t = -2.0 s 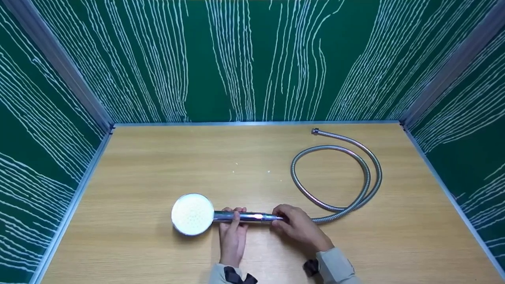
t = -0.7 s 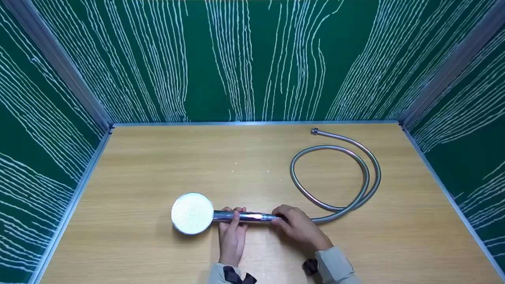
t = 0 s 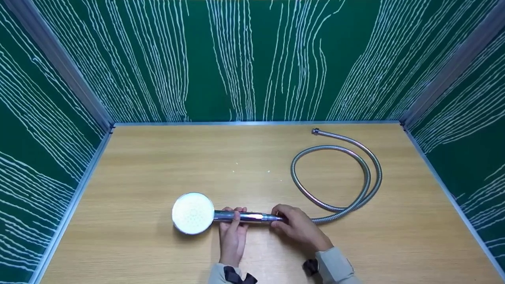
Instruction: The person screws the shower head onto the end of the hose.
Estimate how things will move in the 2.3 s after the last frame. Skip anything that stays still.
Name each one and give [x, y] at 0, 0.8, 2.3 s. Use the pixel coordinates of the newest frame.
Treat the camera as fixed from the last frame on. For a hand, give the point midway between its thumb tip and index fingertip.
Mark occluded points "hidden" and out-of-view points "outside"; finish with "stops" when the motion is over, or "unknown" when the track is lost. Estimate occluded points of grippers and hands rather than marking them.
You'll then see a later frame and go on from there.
chrome shower head with white face: [209, 215] [209, 214] [218, 186]
left hand: [245, 209] [245, 208] [248, 194]

